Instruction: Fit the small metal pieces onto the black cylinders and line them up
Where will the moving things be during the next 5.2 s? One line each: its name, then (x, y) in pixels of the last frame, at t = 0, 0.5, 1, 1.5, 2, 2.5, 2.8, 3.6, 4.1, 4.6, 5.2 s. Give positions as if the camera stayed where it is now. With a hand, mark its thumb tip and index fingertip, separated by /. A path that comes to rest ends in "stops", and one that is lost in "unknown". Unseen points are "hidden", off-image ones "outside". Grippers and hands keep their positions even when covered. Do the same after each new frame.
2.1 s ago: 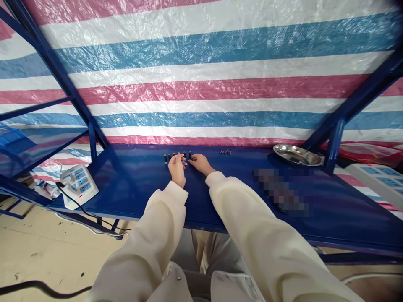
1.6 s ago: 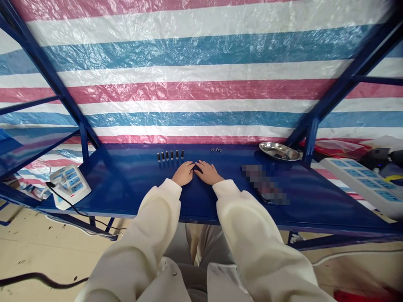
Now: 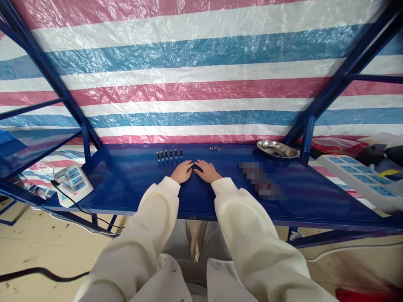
small black cylinder: (181, 153) (185, 155) (188, 159) (193, 162) (194, 160) (192, 158) (190, 159) (193, 161) (195, 164) (199, 158) (202, 151)
left hand: (191, 169)/(195, 164) (185, 159)/(180, 147) (184, 155)/(183, 152) (190, 159)/(192, 158) (192, 156)/(191, 163) (189, 154)/(188, 160) (187, 154)/(186, 159) (197, 160)/(192, 162) (195, 161)/(193, 162) (194, 162)/(193, 163) (196, 167)/(198, 168)
right hand: (194, 170)/(193, 163) (195, 169)/(194, 163) (198, 163)/(193, 161) (198, 157)/(195, 163) (199, 156)/(200, 164) (198, 158)/(197, 160) (198, 164)/(196, 164) (192, 163)/(191, 163) (192, 167)/(195, 169) (198, 161)/(200, 161) (202, 154)/(203, 155)

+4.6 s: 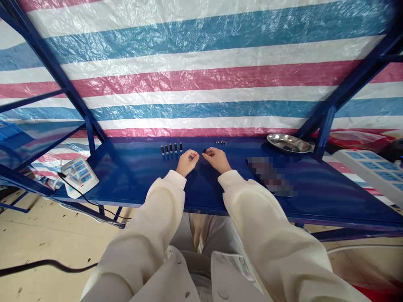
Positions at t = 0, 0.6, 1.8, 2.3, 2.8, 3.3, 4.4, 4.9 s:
small black cylinder: (204, 152) (207, 144) stops
small black cylinder: (181, 147) (181, 147) (181, 147) (186, 151) (192, 155) (199, 153) stops
left hand: (199, 156)/(198, 157) (200, 162)/(203, 163) (195, 158)/(196, 152) (183, 150)/(180, 143) (189, 150)/(191, 155) (195, 153)/(195, 154) (193, 148)/(192, 159) (194, 151)/(194, 153)
right hand: (203, 154)/(205, 155) (207, 148)/(208, 149) (209, 146)/(207, 145) (201, 154)/(196, 153) (199, 151)/(196, 154) (201, 148)/(201, 150) stops

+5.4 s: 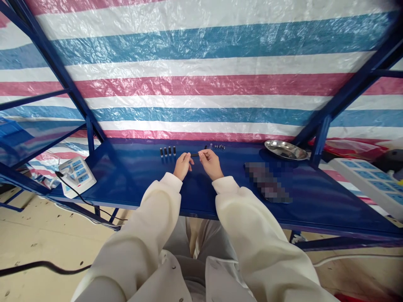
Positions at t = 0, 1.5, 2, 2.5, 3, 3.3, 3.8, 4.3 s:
small black cylinder: (195, 156) (192, 157) (193, 163) (207, 151) stops
small silvery metal piece: hidden (193, 154) hidden hidden hidden hidden (210, 152) (209, 152)
left hand: (190, 153)/(190, 160) (191, 151)/(187, 163) (189, 155)/(189, 164) (193, 159)/(191, 168) stops
right hand: (199, 152)/(199, 154) (193, 160)/(193, 160) (193, 166)/(197, 168) (208, 154)/(208, 156) (205, 154)/(205, 156) (205, 154)/(206, 155) (208, 154)/(209, 156) (208, 154)/(209, 155)

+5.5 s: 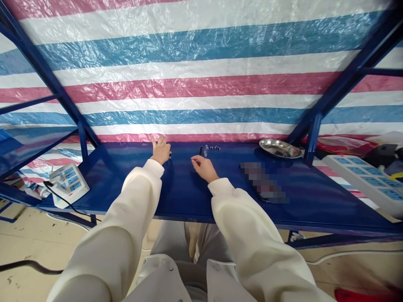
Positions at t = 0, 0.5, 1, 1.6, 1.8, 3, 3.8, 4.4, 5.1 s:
small black cylinder: (170, 154) (187, 149) (191, 157) (191, 159) (190, 160) (190, 160) (188, 156) (186, 158) (191, 162)
left hand: (170, 152)/(172, 150) (182, 148)/(183, 148) (186, 157)/(187, 155) (185, 158)/(187, 160) (184, 157)/(186, 162) (186, 155)/(185, 165) (183, 153)/(183, 155) (183, 152)/(182, 154) (191, 162)/(191, 162)
right hand: (193, 161)/(190, 160) (196, 153)/(194, 158) (197, 152)/(198, 163) (195, 153)/(197, 165) (195, 154)/(197, 165) (196, 154)/(197, 166) (195, 155)/(195, 160) (190, 163)/(188, 162) (191, 165)/(189, 165)

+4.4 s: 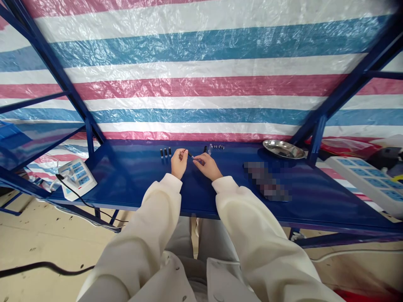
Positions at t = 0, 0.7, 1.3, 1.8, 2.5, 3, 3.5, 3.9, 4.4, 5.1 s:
small black cylinder: (190, 155) (195, 160) (206, 157) (206, 153) stops
small black cylinder: (170, 151) (170, 151) (170, 151) (170, 151) (170, 151) (170, 151) (170, 151) (170, 151) (169, 151) (200, 156)
small silvery metal piece: (193, 157) hidden hidden hidden (210, 154) stops
left hand: (188, 150)/(187, 152) (195, 160)/(195, 160) (190, 160)/(192, 162) (192, 161)/(194, 163) (192, 161)/(193, 164) (191, 162)/(193, 164) (181, 149)/(182, 143) (169, 149)/(170, 145) (169, 151)/(171, 152) (199, 157)/(200, 155)
right hand: (194, 160)/(193, 159) (195, 163)/(193, 162) (205, 159)/(206, 161) (205, 155)/(205, 157) (210, 158)/(209, 158) (209, 156)/(209, 158) (210, 156)/(211, 159) (208, 155)/(208, 160) (207, 155)/(208, 160) (203, 149)/(204, 163)

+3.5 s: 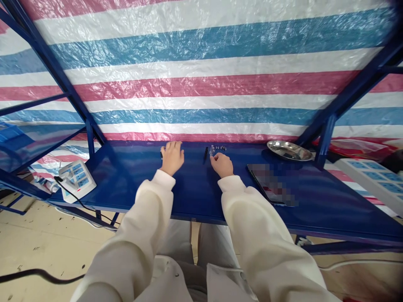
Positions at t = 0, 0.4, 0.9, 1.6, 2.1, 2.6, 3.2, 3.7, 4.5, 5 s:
small black cylinder: (170, 153) (170, 153) (170, 153) (202, 158) (201, 157) (200, 159) (197, 159) (190, 157) (196, 162) (199, 162)
left hand: (182, 151)/(183, 144) (170, 151)/(171, 146) (170, 153)/(172, 154) (200, 159)/(201, 157) (198, 158)/(199, 157) (196, 155)/(196, 163) (191, 153)/(192, 162) (186, 150)/(186, 158) (198, 157)/(195, 161) (192, 156)/(193, 161)
right hand: (212, 157)/(213, 161) (209, 157)/(210, 161) (209, 157)/(210, 162) (205, 151)/(205, 165) (204, 153)/(205, 165) (204, 153)/(205, 165) (202, 154)/(205, 164) (196, 161)/(195, 162) (196, 165)/(194, 167) (198, 165)/(200, 168)

